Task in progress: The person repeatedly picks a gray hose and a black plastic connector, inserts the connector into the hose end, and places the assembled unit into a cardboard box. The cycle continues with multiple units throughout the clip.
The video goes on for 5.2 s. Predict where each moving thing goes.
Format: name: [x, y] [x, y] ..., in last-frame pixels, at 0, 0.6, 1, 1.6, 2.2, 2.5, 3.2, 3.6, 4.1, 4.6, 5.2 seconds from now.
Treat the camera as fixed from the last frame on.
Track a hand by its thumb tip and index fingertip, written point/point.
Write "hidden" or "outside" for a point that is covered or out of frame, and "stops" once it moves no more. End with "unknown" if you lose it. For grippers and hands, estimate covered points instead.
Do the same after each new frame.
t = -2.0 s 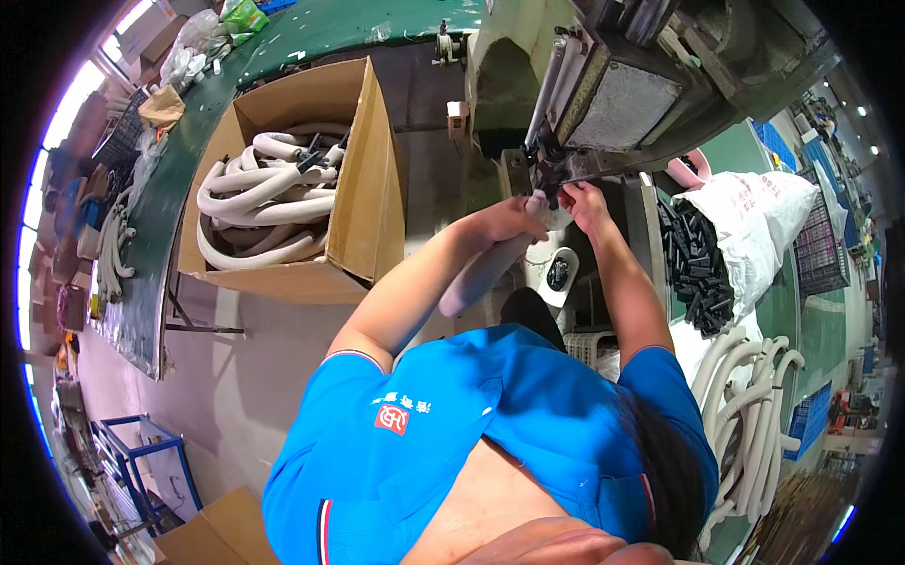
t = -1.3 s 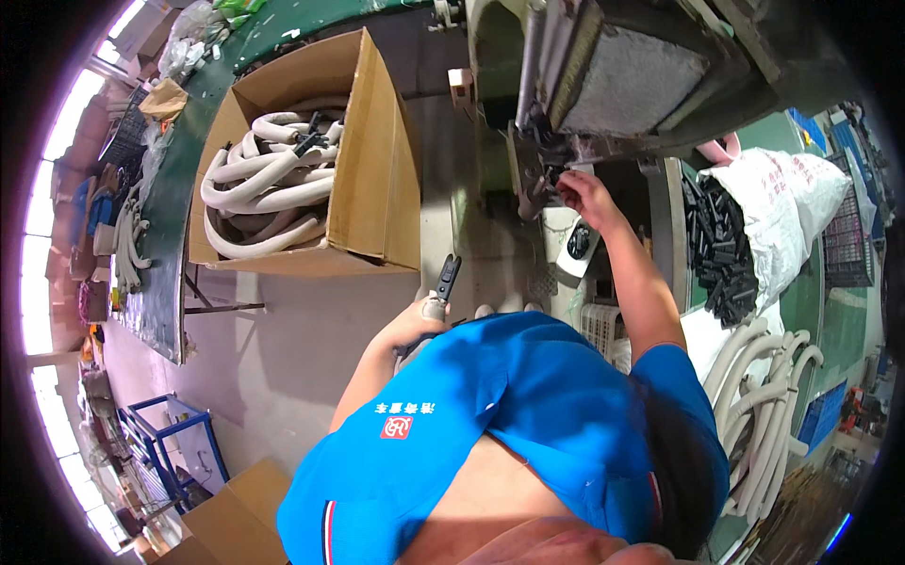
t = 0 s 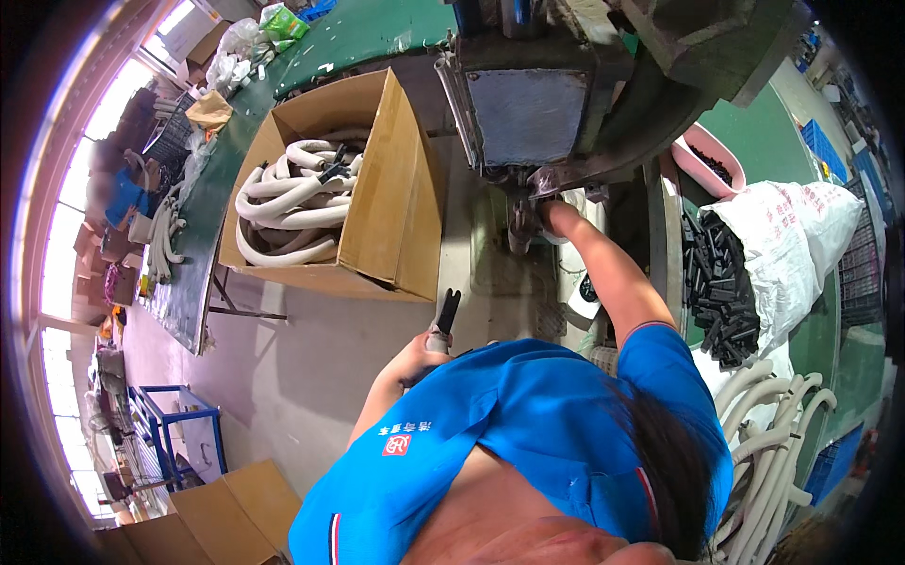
curved gray padded hose: [431, 353] [437, 354] [443, 348] [506, 343] [552, 319] [544, 334] [548, 334] [544, 335] [538, 323] [411, 341] [293, 179]
black plastic connector: [448, 309] [458, 308] [469, 302] [583, 257] [640, 226] [638, 245] [612, 242] [607, 245] [586, 220] [420, 225] hidden
left hand: [455, 362]/[448, 346] [461, 359]/[456, 344] [467, 355]/[465, 338] [545, 313]/[561, 280] [606, 278]/[613, 256] [611, 316]/[609, 286] [600, 335]/[585, 262] [594, 331]/[586, 274] [596, 308]/[585, 263] [410, 289]/[418, 257] [284, 166]/[263, 135]
right hand: [545, 217]/[543, 216] [552, 192]/[550, 195] [533, 195]/[540, 206] [540, 334]/[570, 300] [525, 345]/[536, 331] [528, 348]/[538, 331] [529, 354]/[543, 317] [526, 354]/[536, 321] [524, 347]/[533, 316] [507, 349]/[509, 327] [510, 346]/[510, 338]

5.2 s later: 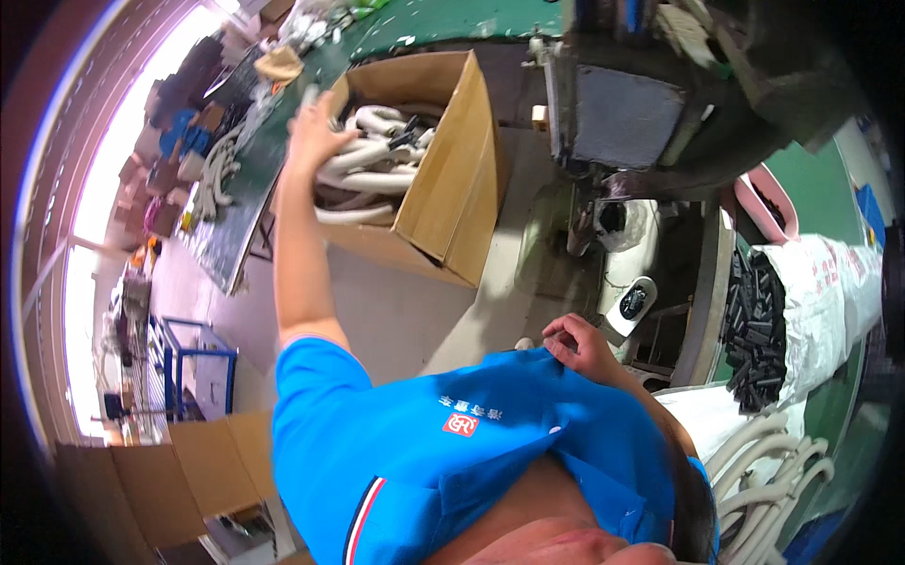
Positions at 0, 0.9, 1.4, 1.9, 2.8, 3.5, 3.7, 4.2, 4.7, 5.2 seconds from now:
curved gray padded hose: hidden [779, 410] [622, 333] [563, 313] [557, 316] [511, 267] [511, 270] [559, 239] [565, 230] [518, 255]
black plastic connector: hidden hidden hidden [745, 347] [645, 309] [599, 213] [596, 216] [608, 228] [617, 223] [603, 217]
left hand: [352, 132]/[333, 98] [584, 348]/[606, 327] [578, 358]/[629, 322] [566, 340]/[581, 309] [559, 337]/[574, 304] [559, 249]/[559, 214] [552, 247]/[555, 220] [568, 253]/[565, 229] [568, 249]/[563, 226] [562, 242]/[561, 214]
right hand: [549, 343]/[549, 335] [722, 417]/[733, 430] [734, 362]/[744, 366] [734, 352]/[742, 352] [673, 294]/[660, 290] [609, 201]/[609, 193] [602, 204]/[606, 195] [608, 240]/[613, 222] [615, 221]/[623, 211] [612, 221]/[612, 222]

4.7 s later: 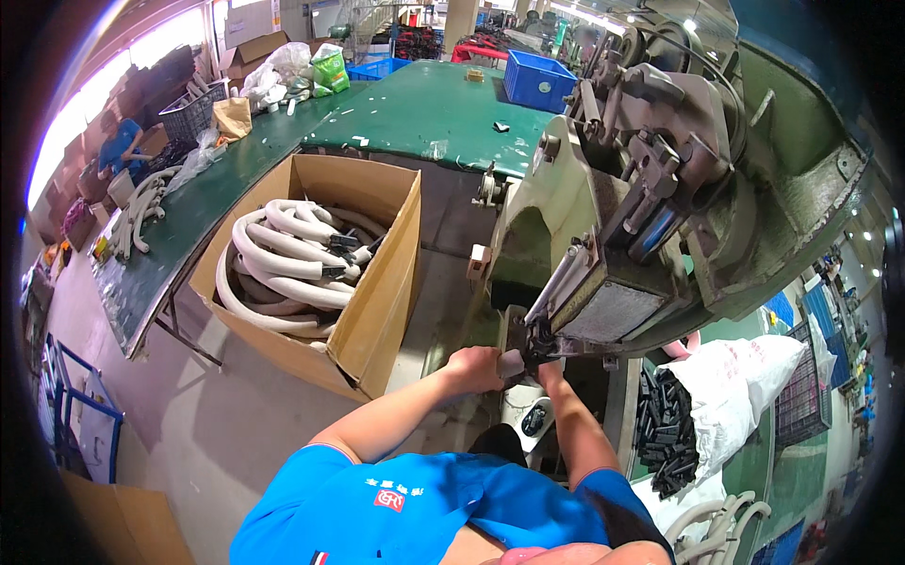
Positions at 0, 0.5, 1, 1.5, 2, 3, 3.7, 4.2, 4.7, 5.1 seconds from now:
curved gray padded hose: [498, 367] [454, 390] [415, 421] [455, 420] [506, 440] [584, 461] [601, 459] [548, 442] [531, 450] [539, 451]
black plastic connector: [537, 356] [531, 354] [483, 399] [546, 431] hidden hidden hidden [594, 451] [585, 438] [555, 427]
left hand: [501, 385]/[495, 363] [498, 380]/[496, 352] [435, 427]/[437, 403] [508, 447]/[509, 421] [503, 423]/[511, 390] [604, 479]/[628, 431] [605, 475]/[623, 415] [549, 452]/[555, 427] [534, 463]/[538, 440] [541, 464]/[552, 442]
right hand: [530, 352]/[537, 342] [535, 355]/[534, 356] [536, 354]/[539, 353] [562, 407]/[563, 423] [632, 435]/[618, 426] [515, 487]/[527, 445] [613, 461]/[632, 436] [630, 424]/[629, 420] [669, 447]/[669, 445] [623, 440]/[613, 429]

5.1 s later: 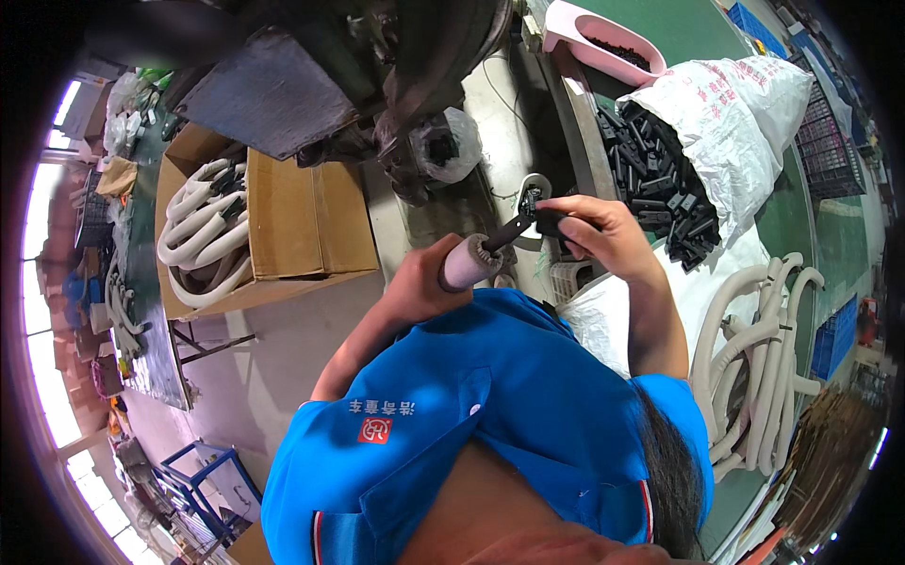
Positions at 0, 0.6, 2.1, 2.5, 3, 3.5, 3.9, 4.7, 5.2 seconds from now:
curved gray padded hose: [458, 271] [363, 290] [388, 213] [402, 206] [335, 301] [349, 307] [327, 292] [211, 310] [161, 214]
black plastic connector: [477, 230] [398, 237] hidden hidden hidden hidden hidden [225, 257] hidden
black plastic connector: [553, 223] [489, 269] [439, 150] [460, 140] [366, 207] [377, 220] [422, 248] [276, 264] [186, 136]
left hand: [469, 286]/[471, 254] [424, 314]/[427, 290] [393, 231]/[377, 213] [403, 224]/[390, 206] [351, 282]/[343, 257] [359, 306]/[350, 278] [373, 286]/[359, 266] [236, 296]/[215, 286] [217, 173]/[191, 140]
right hand: [560, 222]/[542, 210] [472, 263]/[475, 266] [480, 167]/[478, 161] [485, 158]/[487, 153] [450, 133]/[453, 134] [408, 152]/[422, 162] [422, 215]/[451, 228] [363, 241]/[375, 241] [458, 238]/[469, 234]

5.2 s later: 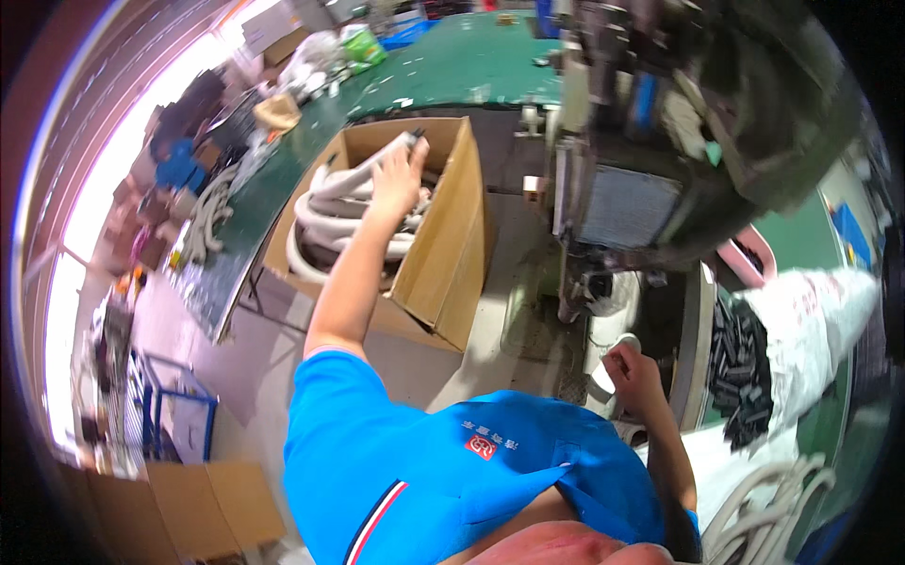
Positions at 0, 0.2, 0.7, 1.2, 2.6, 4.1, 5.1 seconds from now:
curved gray padded hose: [346, 179] [380, 177] hidden hidden hidden hidden hidden
curved gray padded hose: hidden hidden [745, 473] [682, 349] [556, 385] [510, 338] [496, 335]
black plastic connector: hidden hidden hidden hidden [627, 361] [597, 276] [599, 298]
left hand: [420, 188]/[420, 144] [467, 288]/[473, 264] [514, 359]/[526, 344] [682, 378]/[702, 335] [555, 405]/[564, 372] [551, 326]/[548, 301] [534, 342]/[537, 310]
right hand: [606, 356]/[611, 357] [662, 396]/[666, 400] [717, 483]/[716, 487] [673, 407]/[685, 394] [645, 338]/[637, 346] [603, 293]/[606, 291] [621, 284]/[616, 274]

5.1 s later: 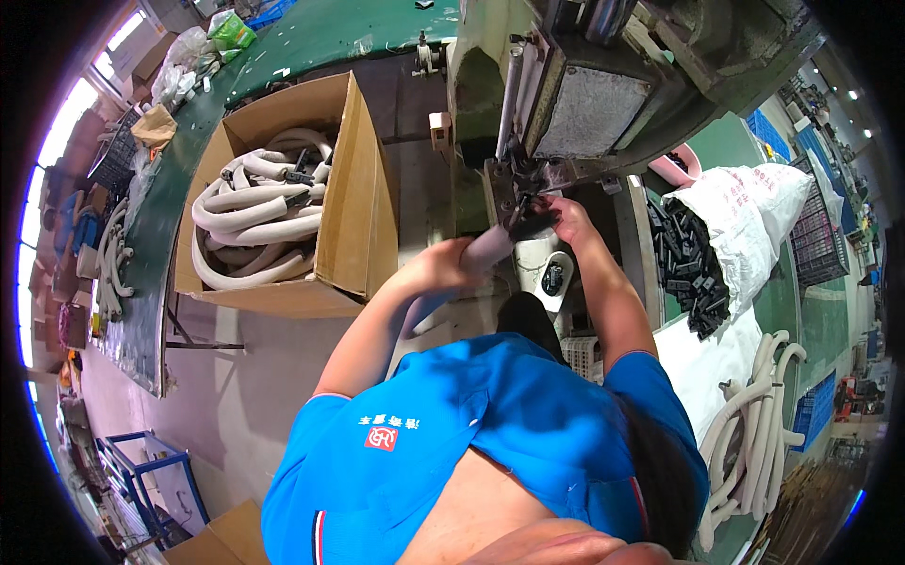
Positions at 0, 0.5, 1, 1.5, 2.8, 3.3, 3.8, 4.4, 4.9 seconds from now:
curved gray padded hose: [438, 287] [417, 341] [440, 336] [460, 310] [611, 305] [602, 316] [635, 312] [575, 303] [565, 303]
black plastic connector: [532, 222] [475, 275] [501, 254] [542, 281] hidden hidden hidden hidden hidden
left hand: [482, 283]/[474, 248] [448, 341]/[441, 311] [476, 325]/[460, 297] [489, 318]/[484, 287] [633, 296]/[639, 230] [640, 318]/[637, 273] [652, 317]/[643, 254] [587, 318]/[585, 295] [579, 322]/[572, 293]
right hand: [548, 204]/[540, 195] [519, 194]/[524, 173] [514, 200]/[518, 203] [549, 257]/[559, 272] [556, 349]/[558, 327] [563, 342]/[556, 306] [629, 313]/[655, 272] [661, 266]/[666, 261] [681, 246]/[690, 252]

